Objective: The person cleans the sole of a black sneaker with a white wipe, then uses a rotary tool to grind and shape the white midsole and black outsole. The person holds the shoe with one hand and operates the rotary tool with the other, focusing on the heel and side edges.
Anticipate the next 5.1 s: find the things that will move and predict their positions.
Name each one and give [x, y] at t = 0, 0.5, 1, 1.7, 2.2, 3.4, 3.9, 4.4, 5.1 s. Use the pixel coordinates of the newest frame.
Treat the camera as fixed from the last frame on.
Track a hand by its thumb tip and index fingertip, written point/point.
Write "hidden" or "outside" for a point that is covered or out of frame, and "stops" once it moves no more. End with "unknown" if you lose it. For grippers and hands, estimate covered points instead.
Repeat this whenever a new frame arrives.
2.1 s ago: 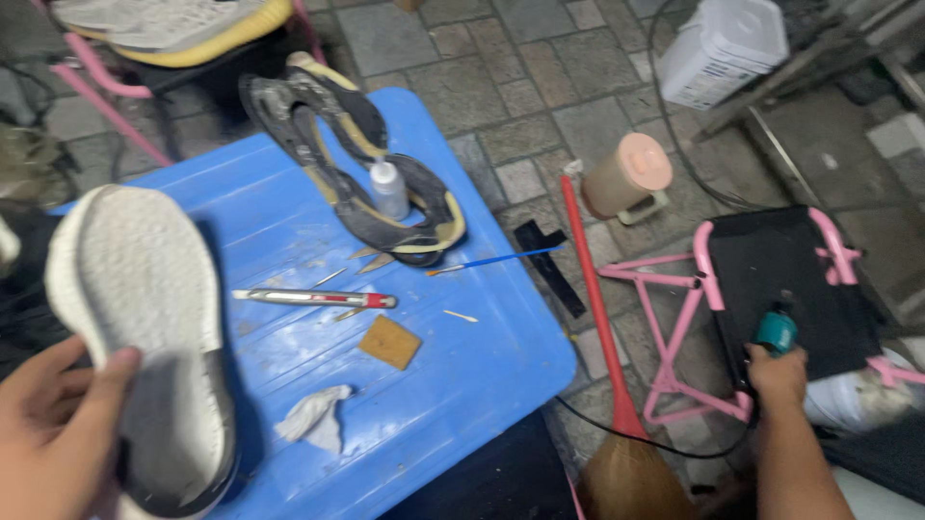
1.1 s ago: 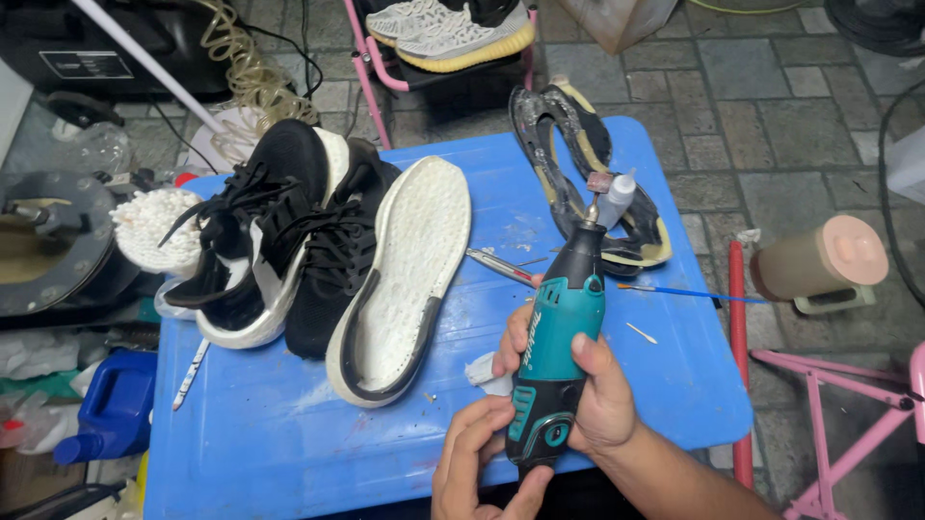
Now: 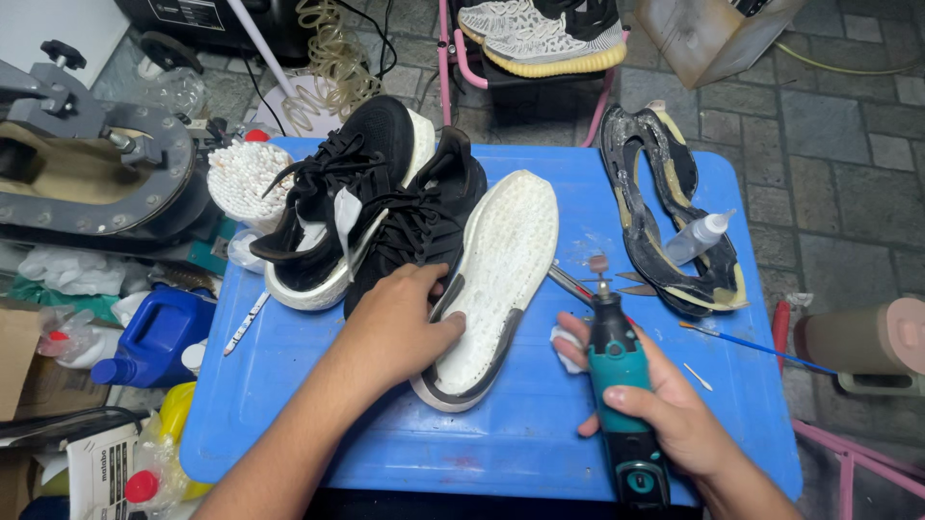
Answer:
white midsole with black heel trim: [491, 289] [480, 273] [455, 252] [468, 287] [468, 295] stops
teal and black rotary tool: [622, 390] [663, 396] [657, 391] [619, 376] [585, 357] [578, 371] [583, 354] [581, 370] [581, 368]
left hand: [457, 317]/[443, 268] [428, 307]/[477, 264] [430, 259]/[470, 241] [472, 266]/[494, 269] [480, 266]/[501, 287] [485, 266]/[501, 290] [487, 266]/[502, 289] stops
right hand: [607, 390]/[584, 312] [653, 402]/[630, 341] [645, 394]/[650, 326] [596, 406]/[586, 321] [563, 384]/[544, 303] [556, 393]/[537, 312] [572, 379]/[543, 301] [572, 396]/[538, 318] [576, 395]/[541, 320]

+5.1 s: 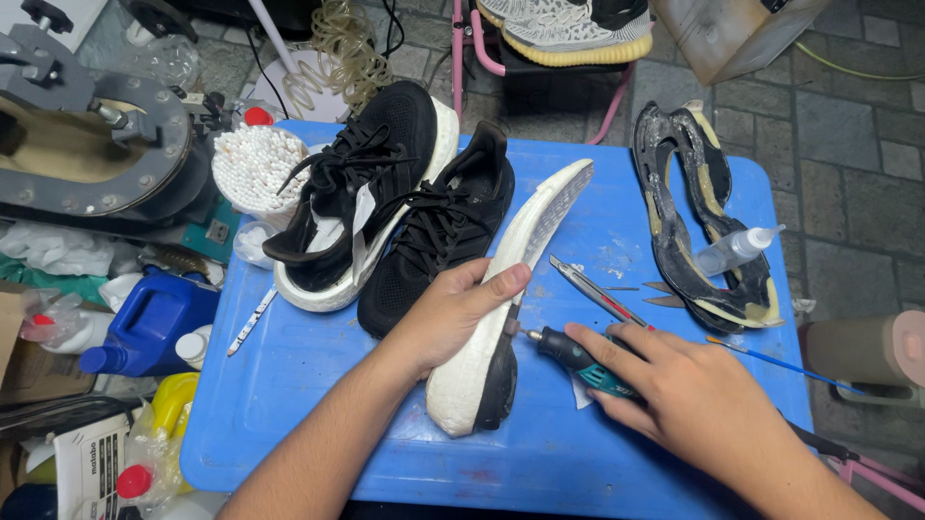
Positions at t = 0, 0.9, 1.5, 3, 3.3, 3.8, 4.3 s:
white midsole with black heel trim: [497, 296] [499, 296] [502, 297] [511, 262] [521, 241] [493, 222] [493, 225]
teal and black rotary tool: [610, 376] [603, 392] [609, 393] [620, 367] [622, 355] [605, 323] [605, 311]
left hand: [521, 269]/[529, 289] [520, 271]/[531, 281] [528, 283]/[534, 262] [535, 291]/[508, 210] [527, 314]/[494, 192] [501, 262]/[485, 181] [495, 237]/[512, 230]
right hand: [603, 403]/[568, 324] [603, 420]/[562, 344] [610, 416]/[571, 344] [626, 407]/[587, 330] [624, 392]/[588, 307] [608, 359]/[566, 270] [607, 354]/[556, 266]

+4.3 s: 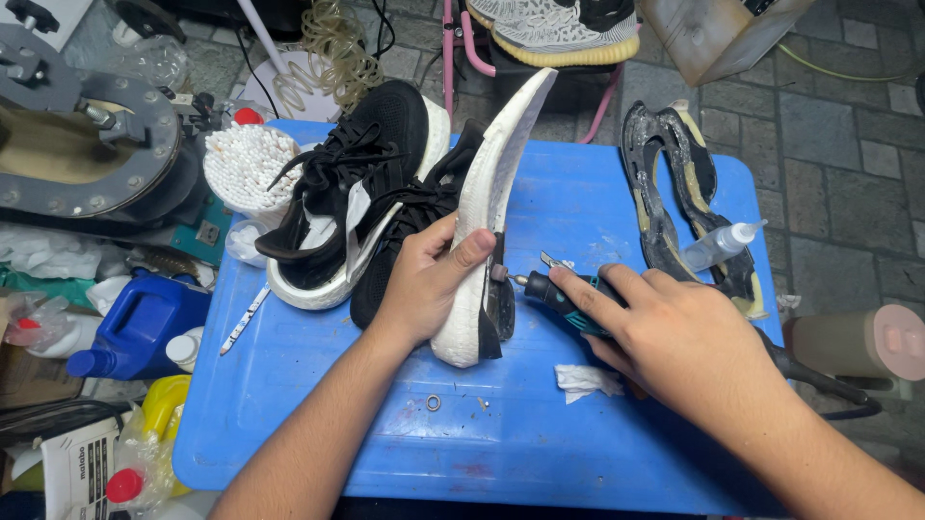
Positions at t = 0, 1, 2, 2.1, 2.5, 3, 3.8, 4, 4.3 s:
white midsole with black heel trim: [486, 224] [489, 238] stops
teal and black rotary tool: [597, 309] [589, 341] [588, 330] [588, 337] [589, 334] [593, 334] [593, 337] [590, 343] [593, 336]
left hand: [488, 237]/[504, 229] [490, 235]/[508, 254] [491, 236]/[508, 256] [493, 238]/[509, 254] [495, 239]/[513, 245] [505, 246]/[508, 221] stops
right hand: [600, 351]/[549, 264] [594, 380]/[548, 302] [598, 380]/[555, 298] [595, 384]/[553, 304] [601, 380]/[559, 298] [602, 378]/[562, 295] [605, 383]/[562, 302] [607, 386]/[560, 311] [609, 385]/[563, 303]

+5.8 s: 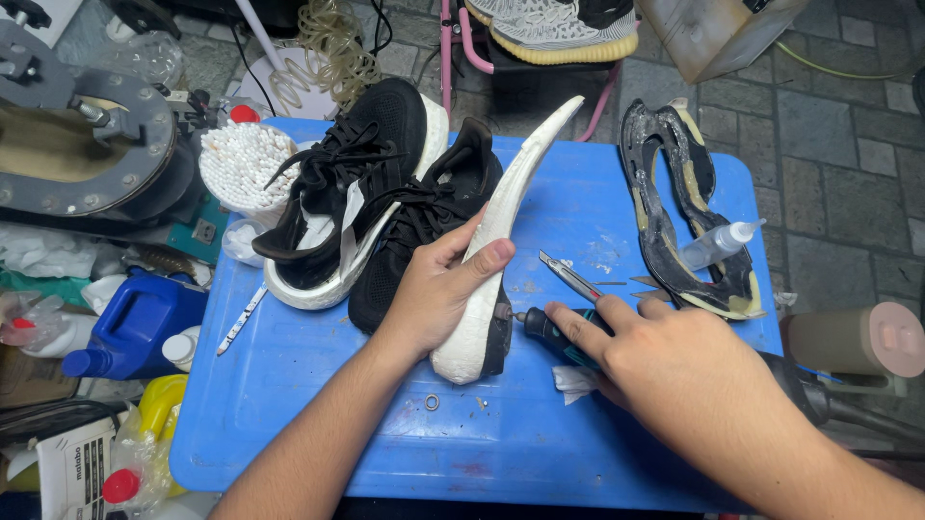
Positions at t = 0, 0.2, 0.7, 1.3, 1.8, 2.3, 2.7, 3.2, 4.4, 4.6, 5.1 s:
white midsole with black heel trim: [493, 240] [490, 240] [492, 240] [495, 244] [501, 247] [504, 229] [502, 225] [501, 223] [508, 228] stops
teal and black rotary tool: [593, 341] [593, 339] [594, 354] [594, 356] [592, 361] [599, 322] [596, 323] [596, 324] [592, 343] [591, 333] [592, 325]
left hand: [506, 248]/[503, 208] [504, 247]/[504, 214] [505, 248]/[505, 215] [508, 254]/[495, 209] [514, 263]/[496, 211] [510, 288]/[483, 188] stops
right hand: [617, 380]/[564, 307] [612, 385]/[562, 308] [615, 391]/[561, 315] [616, 395]/[565, 317] [613, 399]/[563, 325] [616, 372]/[570, 283] [610, 365]/[566, 282] [614, 371]/[569, 286] [602, 385]/[565, 304] [606, 378]/[566, 296] [613, 374]/[566, 289]

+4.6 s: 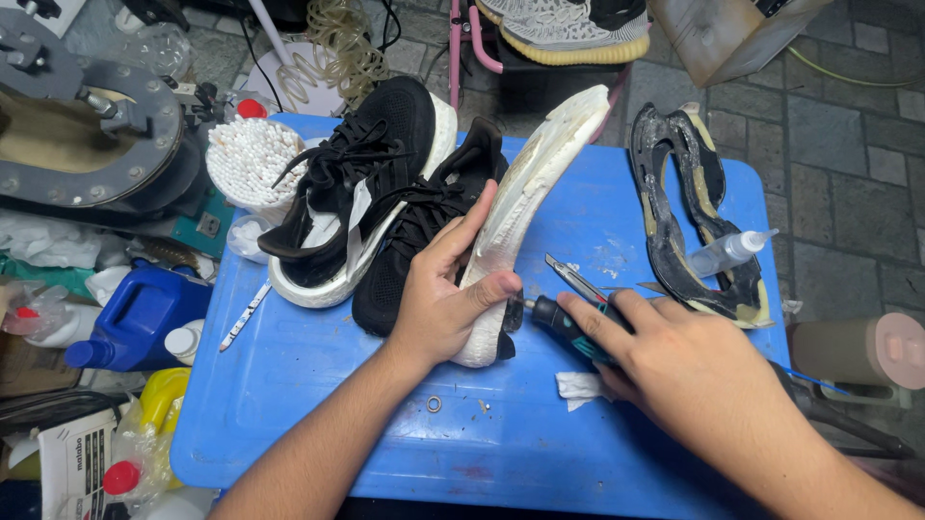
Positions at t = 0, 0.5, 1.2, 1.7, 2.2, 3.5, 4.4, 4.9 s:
white midsole with black heel trim: [513, 225] [516, 227] [511, 225] [503, 222] [501, 225] stops
left hand: [519, 287]/[491, 186] [525, 288]/[492, 186] [517, 284]/[490, 186] [515, 278]/[489, 185] [509, 277]/[489, 187] [496, 255]/[505, 205] [499, 249]/[510, 211] [499, 248]/[501, 201]
right hand: [612, 381]/[574, 297] [619, 377]/[574, 290] [614, 377]/[567, 290] [613, 372]/[569, 290] [611, 367]/[566, 281] [615, 381]/[558, 290] [610, 367]/[547, 296] [611, 377]/[558, 295]

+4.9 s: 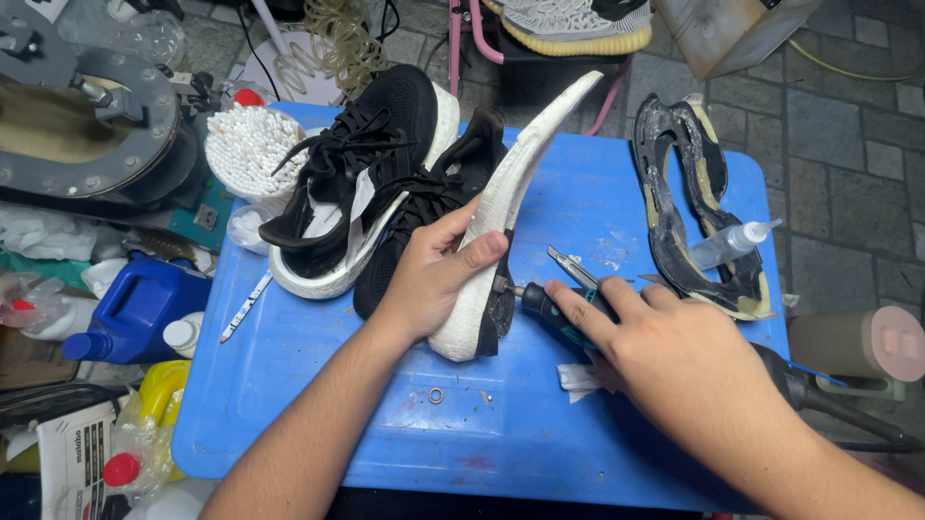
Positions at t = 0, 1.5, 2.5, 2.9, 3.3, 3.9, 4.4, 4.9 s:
white midsole with black heel trim: [497, 217] [507, 209] [517, 201] stops
teal and black rotary tool: [591, 321] [605, 392] [592, 380] [585, 385] [587, 382] stops
left hand: [502, 239]/[504, 192] [512, 298]/[505, 174] [521, 282]/[516, 175] stops
right hand: [612, 370]/[560, 287] [620, 408]/[578, 354] [604, 361]/[556, 322] stops

